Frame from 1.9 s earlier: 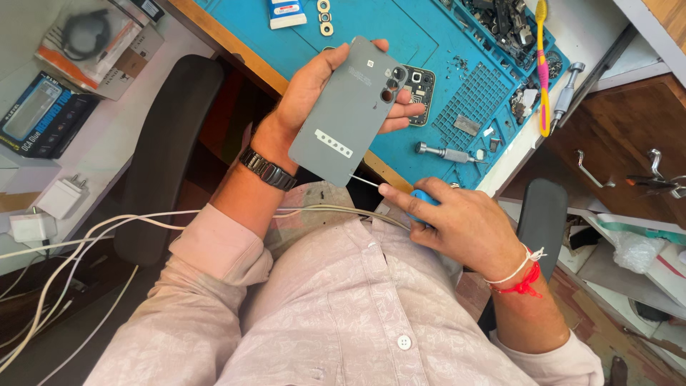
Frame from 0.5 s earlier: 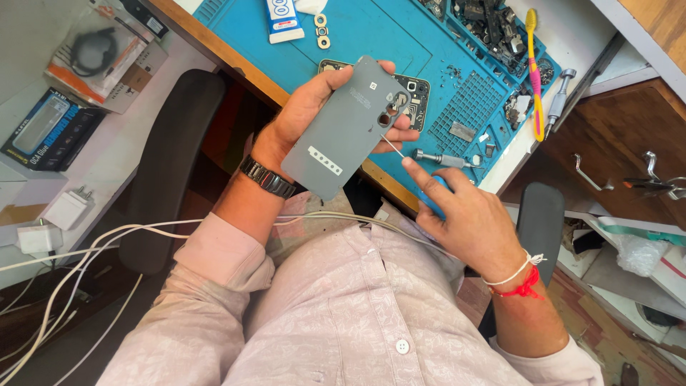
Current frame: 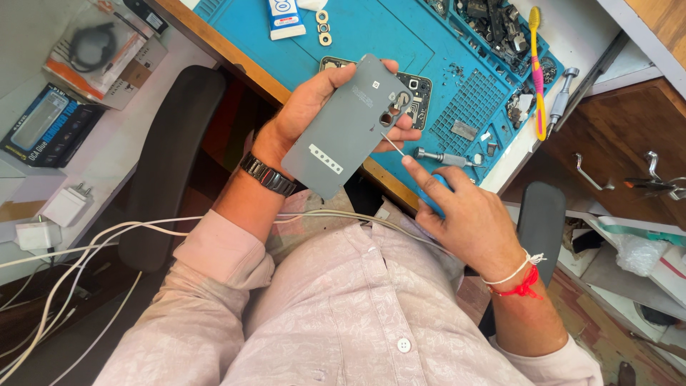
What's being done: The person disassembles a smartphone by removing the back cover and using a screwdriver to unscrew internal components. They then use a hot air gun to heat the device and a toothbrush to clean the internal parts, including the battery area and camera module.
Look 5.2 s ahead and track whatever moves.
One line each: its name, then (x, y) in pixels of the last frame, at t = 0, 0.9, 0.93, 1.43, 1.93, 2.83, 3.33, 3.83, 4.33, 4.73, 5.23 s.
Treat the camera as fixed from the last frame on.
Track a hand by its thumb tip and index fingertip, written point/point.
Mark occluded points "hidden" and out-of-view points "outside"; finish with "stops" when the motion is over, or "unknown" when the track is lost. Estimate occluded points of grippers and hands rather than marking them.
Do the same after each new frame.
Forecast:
grey phone back cover: (346, 127) (346, 128) (346, 128) (346, 128) (346, 130) outside outside outside outside outside (12, 95)
blue corded rotary tool: (432, 192) (437, 192) (438, 191) (438, 191) (438, 192) hidden hidden outside outside outside outside
left hand: (354, 63)/(398, 68) (354, 64)/(400, 70) (354, 64)/(400, 70) (355, 64)/(401, 72) (354, 66)/(400, 74) outside outside outside outside outside outside

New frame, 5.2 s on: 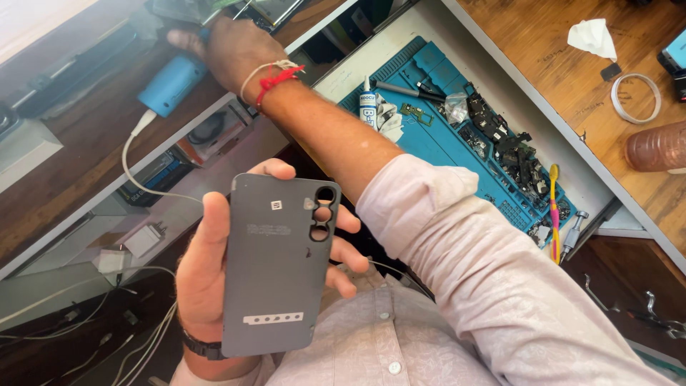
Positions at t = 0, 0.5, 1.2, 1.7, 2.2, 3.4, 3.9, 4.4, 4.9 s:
grey phone back cover: (277, 265) (294, 252) (293, 246) (316, 222) (372, 206) (337, 243) (514, 310) (546, 196) (573, 101)
blue corded rotary tool: (175, 80) (191, 92) (157, 84) (172, 77) stops
opened smartphone body: (419, 215) (419, 215) (419, 215) (419, 215) (419, 215) (419, 215) (419, 215) (419, 215) (437, 228)
left hand: (207, 194)/(290, 169) (240, 180)/(313, 163) (239, 175)/(314, 160) (278, 156)/(335, 142) (358, 149)/(403, 147) (324, 205)/(374, 188) (462, 323)/(469, 310) (437, 226)/(436, 194) (433, 236)/(441, 205)
right hand: (171, 36)/(220, 53) (205, 62)/(200, 44) (166, 58)/(170, 42) (303, 38)/(304, 27) (381, 264)/(392, 186) (390, 334)/(389, 317) (515, 328)/(524, 302) outside (609, 96)/(619, 96)

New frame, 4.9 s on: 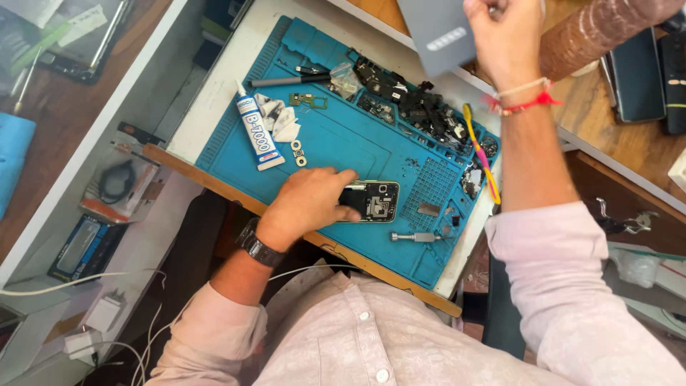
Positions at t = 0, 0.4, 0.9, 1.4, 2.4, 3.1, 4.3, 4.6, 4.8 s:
grey phone back cover: (439, 24) (426, 28) stops
opened smartphone body: (362, 200) (311, 142) (260, 139) (228, 149) (263, 161) (314, 174) (310, 175) (311, 175) (316, 177)
silver precision screwdriver: (417, 237) (417, 237) (417, 237) (417, 237) (408, 240) (446, 139) (479, 155) (540, 150) (538, 150)
left hand: (353, 215)/(350, 181) (300, 154)/(294, 140) (248, 141)/(267, 117) (180, 141)/(241, 116) (217, 150)/(279, 129) (277, 150)/(333, 147) stops
right hand: (473, 4)/(483, 1) (528, 115)/(532, 93) (428, 271)/(426, 243) (428, 340)/(427, 292) (414, 245)/(412, 230) (431, 148)/(443, 140) (479, 151)/(475, 147) (532, 143)/(532, 141) (531, 140)/(539, 140)

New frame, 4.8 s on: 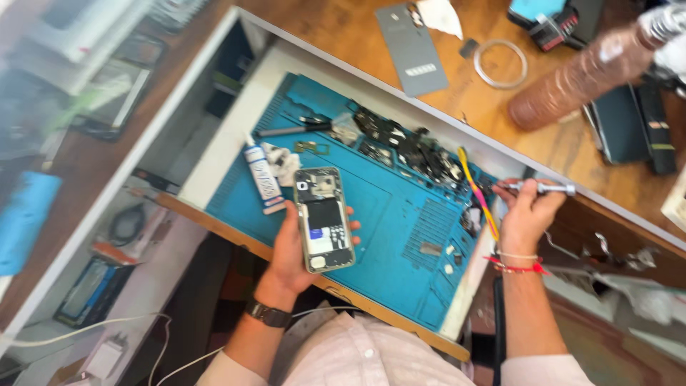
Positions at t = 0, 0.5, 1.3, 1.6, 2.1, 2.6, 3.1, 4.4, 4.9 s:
silver precision screwdriver: (539, 188) (533, 190) (442, 244) (439, 244) (419, 243) (424, 259) (435, 242) (460, 227) (442, 244)
right hand: (531, 180)/(539, 179) (517, 183)/(526, 184) (429, 236)/(431, 224) (424, 236)/(427, 224) (409, 238)/(408, 224) (413, 252)/(414, 239) (423, 235)/(426, 222) (447, 220)/(453, 213) (427, 238)/(431, 227)

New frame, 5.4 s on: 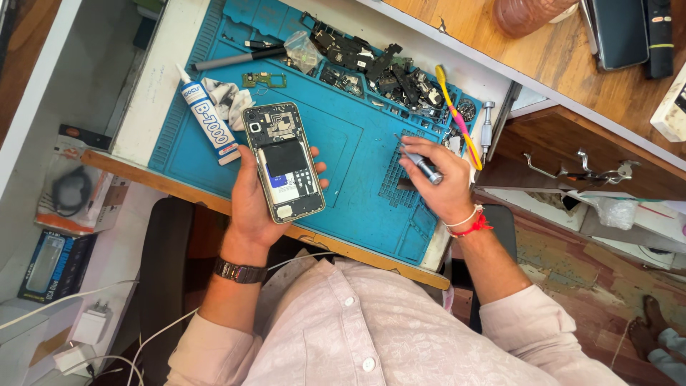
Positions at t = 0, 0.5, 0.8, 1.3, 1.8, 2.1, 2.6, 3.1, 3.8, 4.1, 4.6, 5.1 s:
blue corded rotary tool: outside outside outside outside outside outside outside outside (192, 201) (289, 174) (200, 158) outside
opened smartphone body: (283, 162) (282, 162) (282, 161) (282, 161) (283, 162) (283, 162) (305, 163) (311, 166) (325, 173) (316, 182) (351, 147) (354, 155)
silver precision screwdriver: (421, 165) (411, 171) (416, 182) (479, 138) (525, 103) (532, 107) (378, 150) stops
left hand: (237, 146)/(296, 136) (237, 145)/(297, 136) (235, 145)/(296, 134) (235, 145)/(295, 134) (235, 146)/(296, 135) (235, 146)/(296, 135) (269, 147)/(311, 142) outside (215, 192)/(227, 179) (293, 178)/(312, 160) (226, 164)/(173, 114) outside
right hand: (403, 163)/(407, 149) (390, 171)/(392, 157) (395, 182)/(397, 168) (464, 135)/(461, 127) (521, 92)/(518, 96) (522, 95)/(518, 97) (336, 179)/(331, 163) (328, 183)/(320, 163) (349, 202)/(339, 171) (337, 216)/(333, 184) (367, 169)/(361, 150) (369, 175)/(365, 152)

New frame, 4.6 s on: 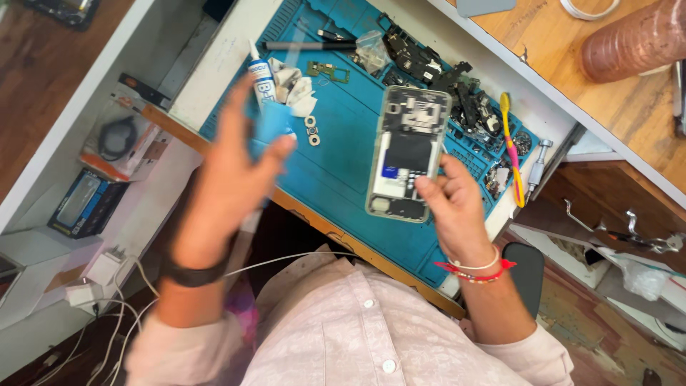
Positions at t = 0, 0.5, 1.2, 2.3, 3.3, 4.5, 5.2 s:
blue corded rotary tool: (272, 131) (11, 51) (10, 65) hidden hidden hidden hidden
opened smartphone body: (407, 154) (406, 163) (369, 165) (355, 198) stops
small flat metal blade: hidden hidden hidden hidden (344, 148) (333, 166) (330, 183)
left hand: (291, 142)/(251, 82) (47, 91)/outside (165, 125)/(105, 78) (321, 141)/(365, 137) (322, 142)/(362, 141) (319, 145)/(362, 142) (315, 144)/(359, 139)
right hand: (419, 180)/(416, 160) (417, 186)/(416, 163) (387, 191)/(380, 168) (436, 207)/(439, 198) (342, 156)/(342, 150) (338, 170)/(336, 160) (336, 184)/(334, 174)

